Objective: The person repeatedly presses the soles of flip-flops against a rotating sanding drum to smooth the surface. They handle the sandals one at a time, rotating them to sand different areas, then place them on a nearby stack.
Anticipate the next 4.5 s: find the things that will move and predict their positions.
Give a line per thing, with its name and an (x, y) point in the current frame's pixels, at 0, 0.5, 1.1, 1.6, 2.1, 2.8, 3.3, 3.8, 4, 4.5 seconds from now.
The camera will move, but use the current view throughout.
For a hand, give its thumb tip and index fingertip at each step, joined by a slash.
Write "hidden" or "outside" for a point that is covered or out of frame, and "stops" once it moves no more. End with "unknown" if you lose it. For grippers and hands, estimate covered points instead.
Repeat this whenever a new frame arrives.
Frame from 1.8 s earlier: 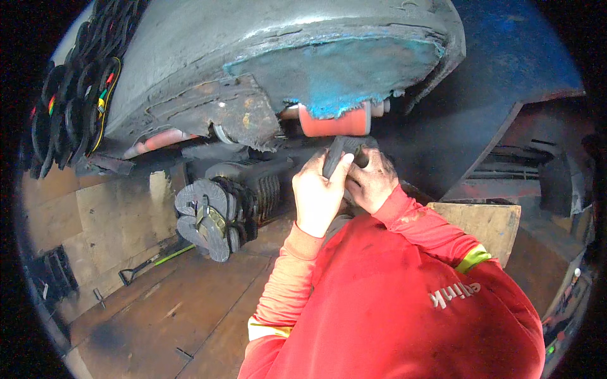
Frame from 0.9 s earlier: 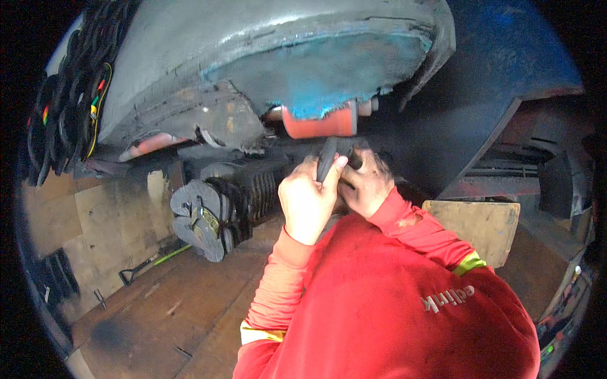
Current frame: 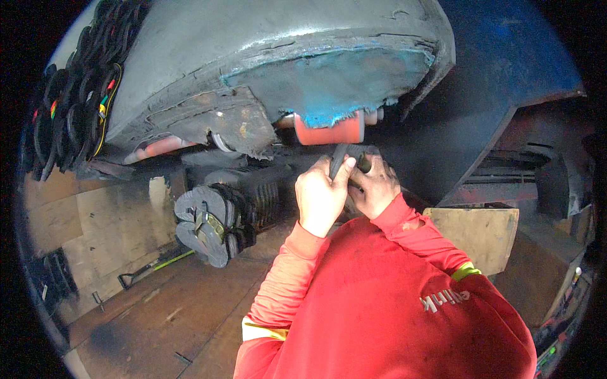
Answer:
black flip-flop with olive straps: (349, 156) (338, 172) (341, 164) (351, 165) (351, 163) (328, 165) (334, 163) (333, 170) (332, 175) (318, 211)
left hand: (350, 162)/(338, 164) (328, 187)/(314, 176) (344, 161)/(328, 171) (348, 165)/(335, 167) (349, 163)/(337, 165) (319, 181)/(310, 179) (331, 179)/(320, 176) (332, 187)/(319, 181) (327, 196)/(313, 186) (286, 245)/(279, 217)
right hand: (349, 188)/(340, 164) (379, 161)/(392, 163) (355, 165)/(341, 163) (366, 163)/(352, 162) (366, 159)/(352, 156) (347, 160)/(330, 157) (352, 147)/(340, 150) (353, 153)/(341, 152) (355, 156)/(342, 152) (347, 184)/(363, 162)

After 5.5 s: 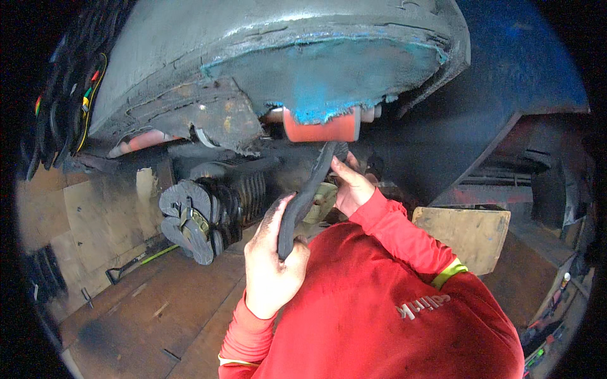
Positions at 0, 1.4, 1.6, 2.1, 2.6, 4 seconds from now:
black flip-flop with olive straps: (309, 194) (320, 207) (320, 198) (323, 202) (331, 204) (332, 198)
left hand: (293, 240)/(289, 194) (303, 276)/(295, 234) (309, 255)/(304, 212) (318, 254)/(311, 210) (320, 264)/(312, 236) (345, 220)/(323, 167)
right hand: (335, 157)/(327, 149) (338, 159)/(323, 160) (343, 148)/(324, 156) (337, 150)/(318, 158) (341, 162)/(339, 141) (344, 160)/(335, 148)

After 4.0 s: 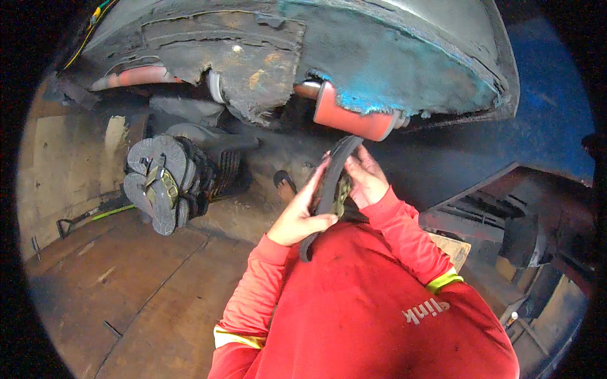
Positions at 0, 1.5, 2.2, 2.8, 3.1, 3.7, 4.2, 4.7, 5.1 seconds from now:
black flip-flop with olive straps: (327, 192) (334, 185) (330, 183) (327, 176) (336, 185) (337, 187) (341, 188) (327, 165) (336, 155)
left hand: (339, 217)/(328, 158) (337, 190)/(332, 153) (338, 197)/(329, 157) (335, 164)/(333, 155) (340, 160)/(332, 153) (333, 191)/(328, 167) (350, 160)/(356, 144) (339, 172)/(330, 150) (350, 152)/(323, 155)
right hand: (349, 157)/(341, 143) (344, 159)/(341, 137) (334, 180)/(348, 140) (319, 199)/(327, 142) (330, 188)/(335, 141) (324, 225)/(351, 140) (334, 184)/(338, 137) (318, 185)/(335, 150) (311, 198)/(323, 159)

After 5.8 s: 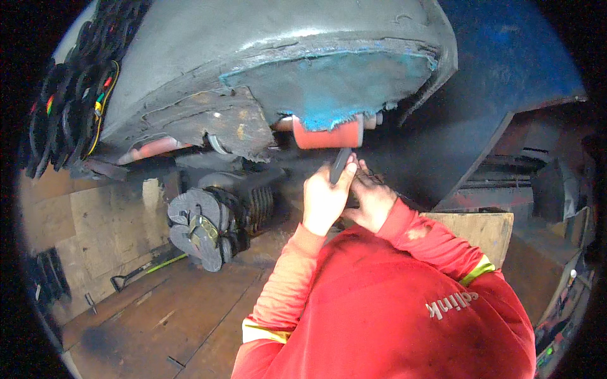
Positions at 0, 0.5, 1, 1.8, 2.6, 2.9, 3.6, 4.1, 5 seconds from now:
black flip-flop with olive straps: (340, 169) (336, 168) (339, 167) (335, 168) (332, 168) (341, 169) (289, 221) (258, 91) (226, 8)
left hand: (354, 163)/(345, 166) (352, 165)/(336, 168) (354, 164)/(340, 170) (349, 163)/(334, 175) (349, 166)/(333, 170) (349, 174)/(334, 172) (279, 230)/(271, 217) (205, 266)/(214, 238) (201, 255)/(203, 249)
right hand: (343, 208)/(346, 167) (335, 208)/(337, 165) (341, 205)/(342, 160) (339, 219)/(343, 175) (341, 202)/(336, 166) (344, 198)/(334, 168) (348, 264)/(322, 247) (286, 28)/(257, 11) outside

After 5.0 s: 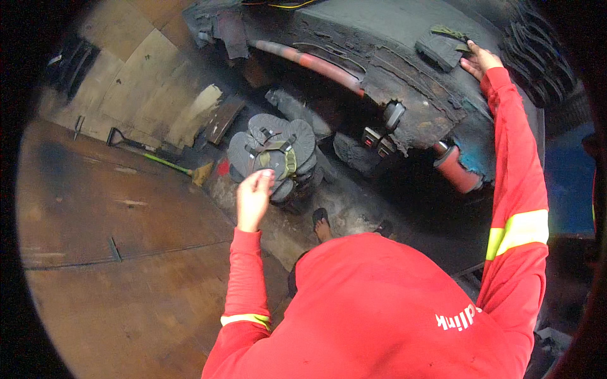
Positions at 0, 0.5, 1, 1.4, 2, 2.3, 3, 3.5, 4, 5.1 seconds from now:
black flip-flop with olive straps: (448, 47) (435, 41) (421, 34) stops
black flip-flop with olive straps: (277, 156) (283, 161) (403, 192) (427, 197) (427, 198) (426, 201) (427, 204) (421, 201) (408, 204) (423, 206)
left hand: (268, 173)/(270, 171) (302, 139)/(287, 115) (411, 198)/(407, 181) (444, 204)/(438, 195) (443, 202)/(433, 196) (441, 206)/(436, 198) (438, 209)/(435, 202) (424, 215)/(424, 197) (429, 234)/(424, 195) (446, 219)/(445, 195)
right hand: (470, 34)/(474, 45) (417, 189)/(414, 167) (370, 214)/(424, 189) (403, 210)/(431, 193) (404, 217)/(426, 196) (406, 216)/(427, 196) (406, 218)/(426, 198) (406, 221)/(421, 203) (427, 193)/(415, 177) (431, 204)/(416, 199)

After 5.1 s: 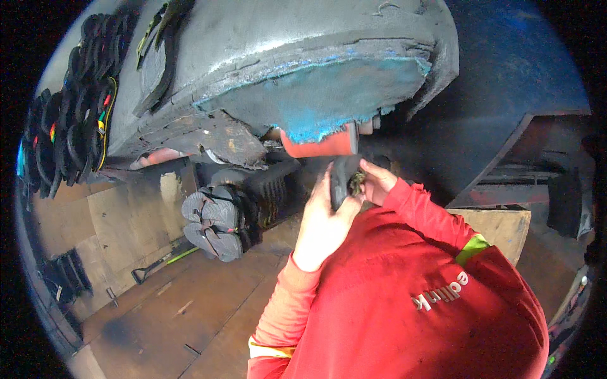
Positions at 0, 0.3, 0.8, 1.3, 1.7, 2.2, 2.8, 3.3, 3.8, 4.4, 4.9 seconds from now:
black flip-flop with olive straps: (342, 178) (327, 191) (323, 190) (332, 188) (325, 191) (326, 211) (335, 206) (339, 208) (343, 180) (349, 172) (342, 183)
left hand: (355, 199)/(340, 165) (335, 225)/(316, 181) (328, 231)/(307, 187) (333, 222)/(318, 180) (330, 235)/(311, 189) (322, 271)/(301, 227) (345, 213)/(331, 177) (359, 167)/(361, 153) (351, 173)/(337, 154) (356, 160)/(346, 151) (350, 176)/(341, 161)
right hand: (359, 159)/(343, 164) (348, 160)/(333, 164) (349, 160)/(335, 164) (355, 160)/(344, 159) (349, 163)/(335, 165) (347, 185)/(359, 148) (344, 226)/(354, 153) (348, 192)/(340, 151) (346, 217)/(341, 171) (351, 208)/(341, 166) (349, 209)/(339, 172)

